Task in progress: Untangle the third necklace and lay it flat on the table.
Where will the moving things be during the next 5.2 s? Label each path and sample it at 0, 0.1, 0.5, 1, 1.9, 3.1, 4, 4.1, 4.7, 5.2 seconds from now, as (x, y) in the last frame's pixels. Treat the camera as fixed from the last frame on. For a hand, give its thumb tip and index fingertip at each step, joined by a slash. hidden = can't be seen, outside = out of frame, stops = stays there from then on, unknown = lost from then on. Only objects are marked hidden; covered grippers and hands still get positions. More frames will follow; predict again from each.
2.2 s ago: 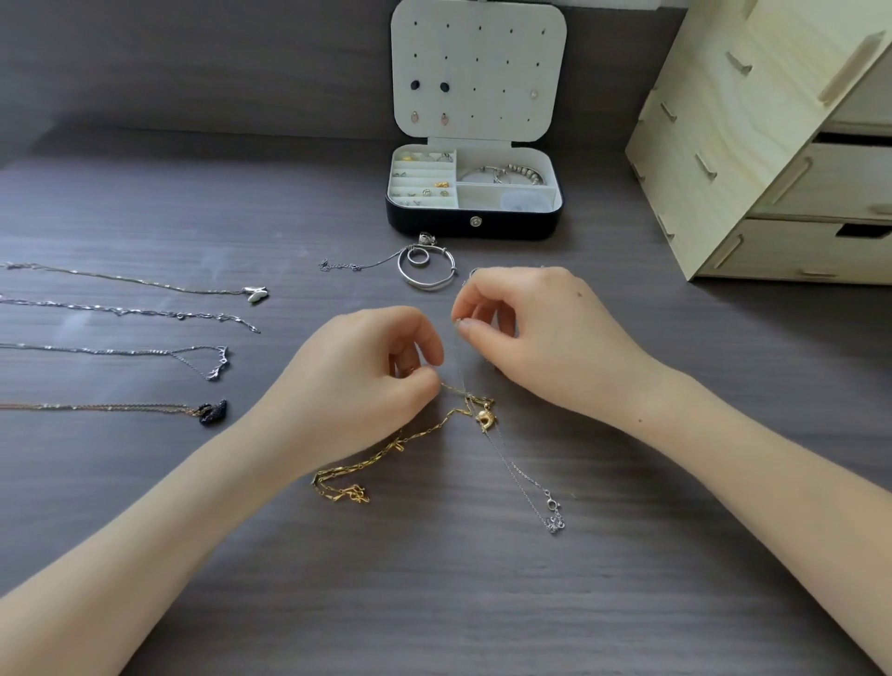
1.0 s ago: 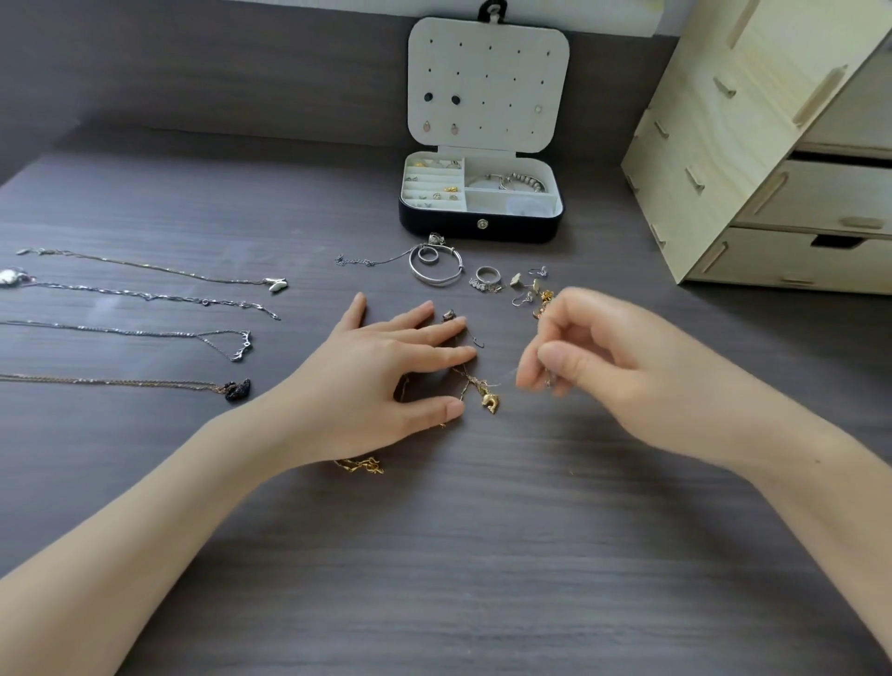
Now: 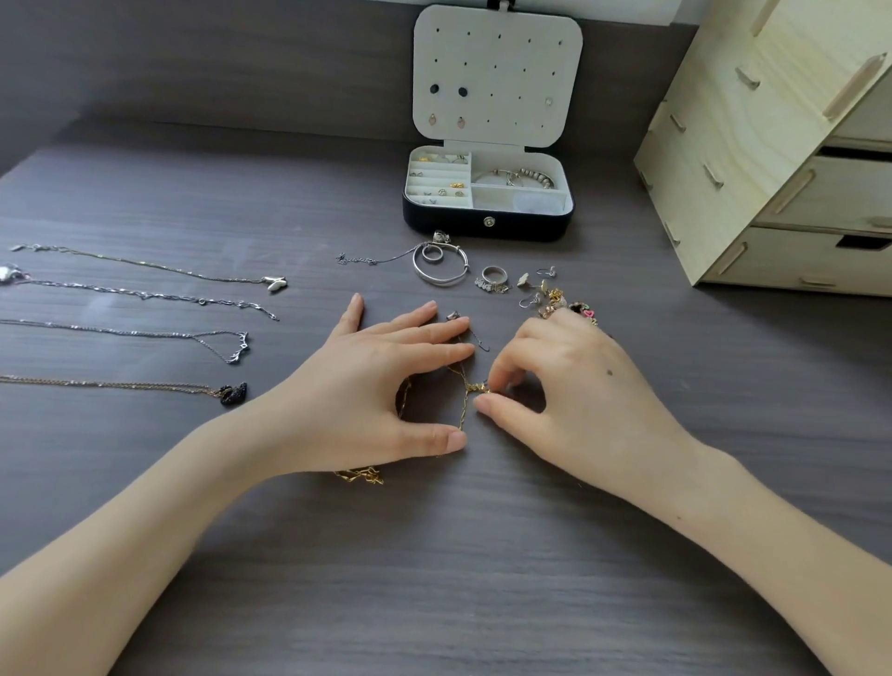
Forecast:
gold necklace with pendant: (463, 415) (464, 416) (474, 414) (475, 414) (447, 417) (409, 411) (409, 411) (409, 412) (408, 412) (401, 413)
thin silver necklace: (463, 374) (465, 376) (475, 379) (505, 398) (502, 360) (495, 326) (495, 339) (493, 336) (460, 323) (450, 324)
left hand: (473, 434)/(487, 333) (471, 438)/(488, 330) (469, 443)/(487, 324) (468, 441)/(480, 317) (461, 379)/(471, 337) (437, 299)/(433, 316) (461, 293)/(456, 305) (461, 290)/(458, 302) (454, 292)/(455, 308) (447, 286)/(452, 303)
right hand: (472, 400)/(496, 399) (481, 398)/(499, 403) (498, 371)/(506, 369) (496, 359)/(502, 363) (525, 353)/(542, 375) (534, 324)/(559, 357) (526, 325)/(526, 324) (517, 338)/(517, 337) (465, 339)/(469, 359) (466, 336)/(452, 340)

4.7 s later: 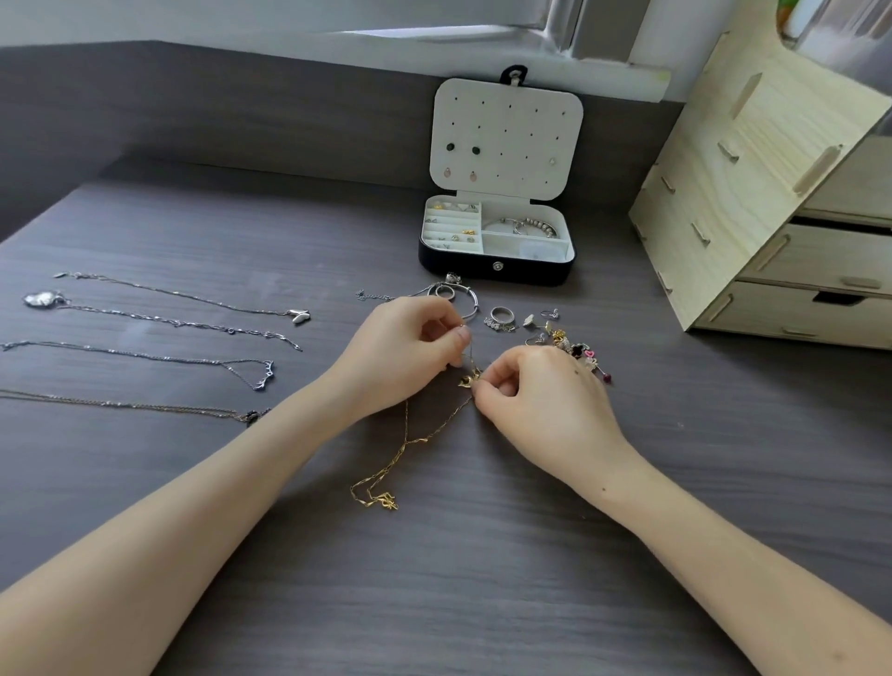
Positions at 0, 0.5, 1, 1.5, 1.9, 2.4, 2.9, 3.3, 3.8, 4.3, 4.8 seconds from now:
thin silver necklace: (471, 358) (460, 359) (460, 357) (474, 366) (457, 352) (462, 344) (465, 334) (471, 317) (491, 286) (322, 222) (251, 278)
left hand: (466, 330)/(466, 345) (460, 324)/(464, 340) (458, 324)/(460, 339) (458, 324)/(462, 338) (455, 323)/(460, 339) (457, 319)/(459, 334) (458, 314)/(460, 328) (462, 312)/(457, 323) (423, 278)/(429, 296) (239, 210)/(248, 218) (182, 246)/(194, 246)
right hand: (476, 373)/(479, 392) (477, 371)/(464, 374) (466, 372)/(479, 368) (452, 368)/(471, 344) (493, 386)/(493, 390) (483, 343)/(482, 359) (480, 336)/(485, 327) (491, 325)/(487, 332) (547, 299)/(545, 316) (405, 226)/(399, 244) (326, 270)/(311, 272)

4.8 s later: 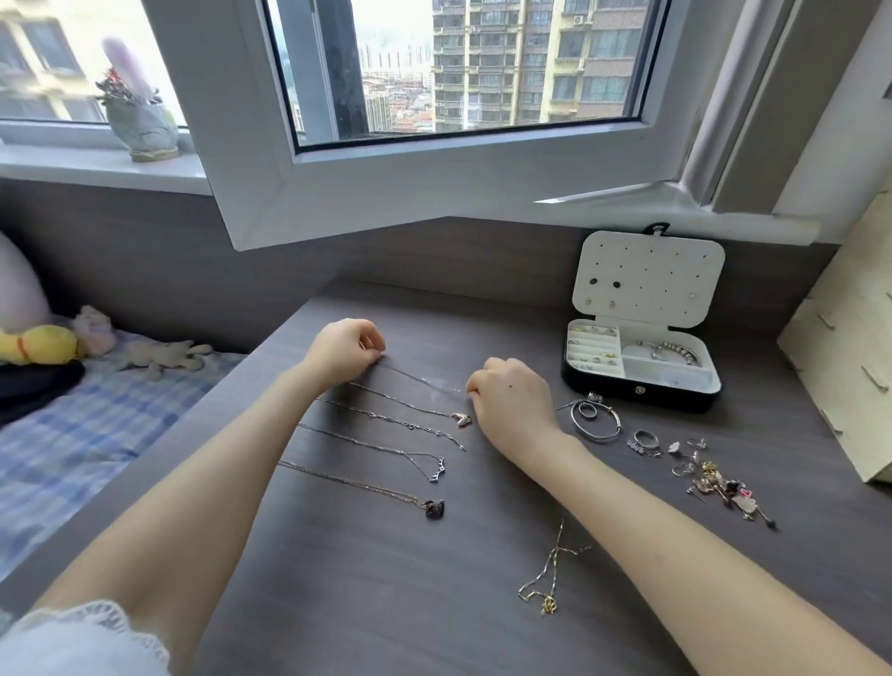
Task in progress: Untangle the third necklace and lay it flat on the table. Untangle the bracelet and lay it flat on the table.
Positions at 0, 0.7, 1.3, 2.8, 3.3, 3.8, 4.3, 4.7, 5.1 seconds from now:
gold necklace with pendant: (555, 557) (555, 557) (591, 560) (363, 543) stops
wide silver ring: (645, 439) (645, 439) (645, 439) (645, 439) (645, 439) (644, 477) (685, 552) (686, 516) (637, 476)
thin silver chain bracelet: (638, 449) (638, 449) (638, 449) (638, 449) (638, 449) (638, 484) (683, 580) (664, 581) (672, 551)
silver bangle: (595, 420) (595, 420) (595, 420) (595, 420) (604, 424) (597, 457) (612, 465) stops
small silver ring: (587, 410) (587, 410) (587, 410) (587, 410) (589, 425) (591, 443) (597, 449) stops
left hand: (373, 350)/(380, 350) (548, 533)/(520, 534) (610, 486)/(616, 440) (365, 409)/(355, 416) (570, 449)/(589, 429) (550, 481)/(581, 482) (690, 582)/(689, 567) (698, 520)/(697, 531) (658, 489)/(653, 495)
right hand: (484, 380)/(468, 379) (585, 451)/(603, 461) (604, 437)/(625, 446) (565, 507)/(567, 513) (685, 476)/(678, 462) (639, 467)/(646, 473) (696, 548)/(684, 562) (693, 546)/(640, 503) (678, 563)/(673, 569)

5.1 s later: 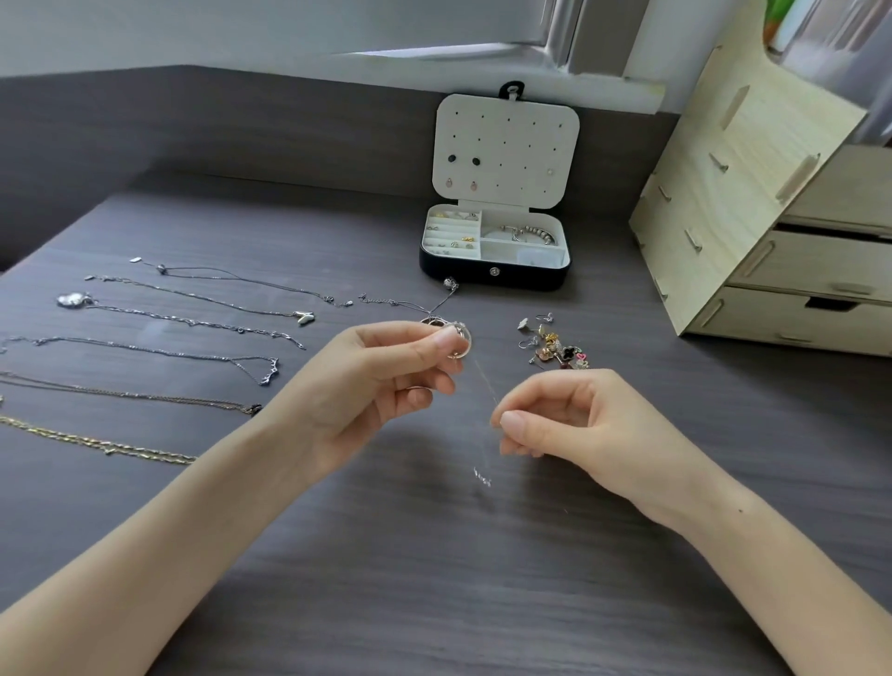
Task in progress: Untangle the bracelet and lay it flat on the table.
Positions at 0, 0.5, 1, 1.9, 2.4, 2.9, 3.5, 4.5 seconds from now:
wide silver ring: (456, 342) (471, 370) (491, 403) (489, 391) (494, 397) (506, 418) (509, 426) (470, 363)
thin silver chain bracelet: (491, 411) (503, 364) (520, 402) (481, 437) (476, 436) (485, 443) (516, 389) (469, 422)
left hand: (474, 351)/(470, 358) (482, 362)/(482, 388) (494, 387)/(498, 422) (498, 368)/(502, 404) (495, 378)/(505, 410) (519, 393)/(519, 424) (512, 404)/(521, 427) (467, 346)/(483, 374)
right hand: (499, 422)/(494, 428) (550, 357)/(549, 366) (526, 393)/(513, 385) (496, 398)/(483, 376) (497, 399)/(499, 407) (511, 404)/(513, 420) (512, 341)/(515, 378) (455, 434)/(480, 438)

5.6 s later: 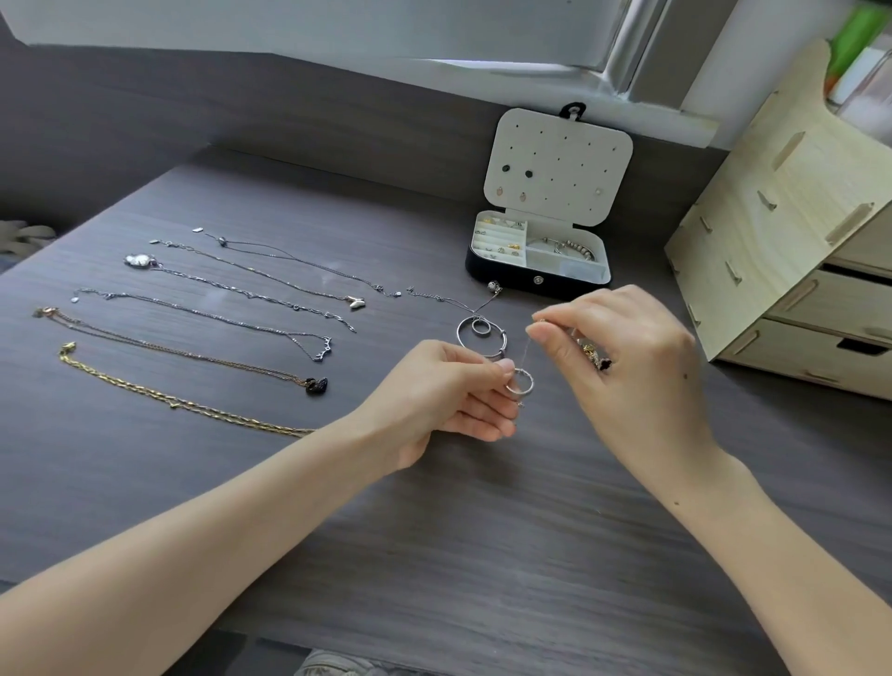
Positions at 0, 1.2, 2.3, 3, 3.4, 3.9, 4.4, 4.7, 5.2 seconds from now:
wide silver ring: (519, 381) (497, 390) (491, 347) (499, 347) (500, 321) (472, 305) (481, 321) (488, 330) (502, 348)
thin silver chain bracelet: (525, 353) (502, 413) (492, 399) (521, 410) (520, 393) (553, 405) (556, 327) (532, 386) (515, 394)
left hand: (518, 363)/(521, 397) (494, 358)/(490, 398) (489, 324)/(490, 363) (503, 320)/(507, 358) (495, 295)/(500, 336) (473, 286)/(492, 320) (477, 302)/(487, 330) (485, 314)/(486, 342) (504, 326)/(514, 361)
right hand: (539, 310)/(542, 318) (517, 361)/(538, 385) (520, 359)/(516, 370) (534, 362)/(549, 391) (506, 391)/(493, 363) (534, 381)/(527, 387) (635, 316)/(615, 362) (546, 409)/(571, 432) (509, 363)/(493, 354)

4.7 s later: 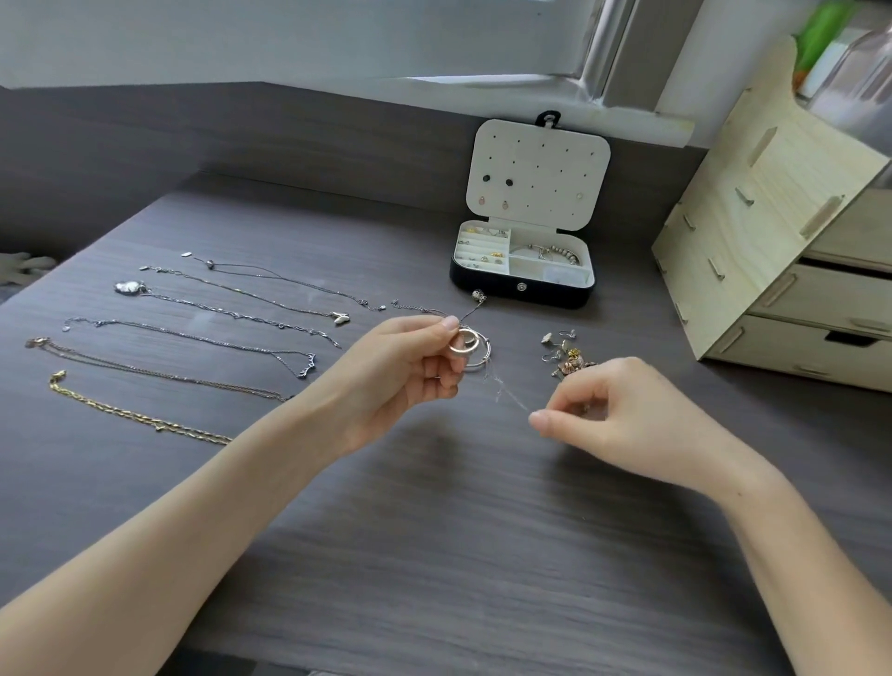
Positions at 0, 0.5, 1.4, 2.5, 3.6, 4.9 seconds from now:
wide silver ring: (464, 340) (478, 357) (474, 372) (488, 382) stops
thin silver chain bracelet: (510, 394) (492, 403) (550, 347) (544, 415) (317, 190) (331, 247)
left hand: (461, 324)/(461, 352) (479, 336)/(489, 370) (471, 344)/(470, 381) (497, 329)/(496, 375) (305, 161)/(285, 182) (452, 309)/(462, 313)
right hand: (526, 417)/(552, 438) (485, 373)/(470, 364) (585, 333)/(592, 351) (485, 343)/(486, 361) (335, 210)/(328, 220) (460, 349)/(473, 340)

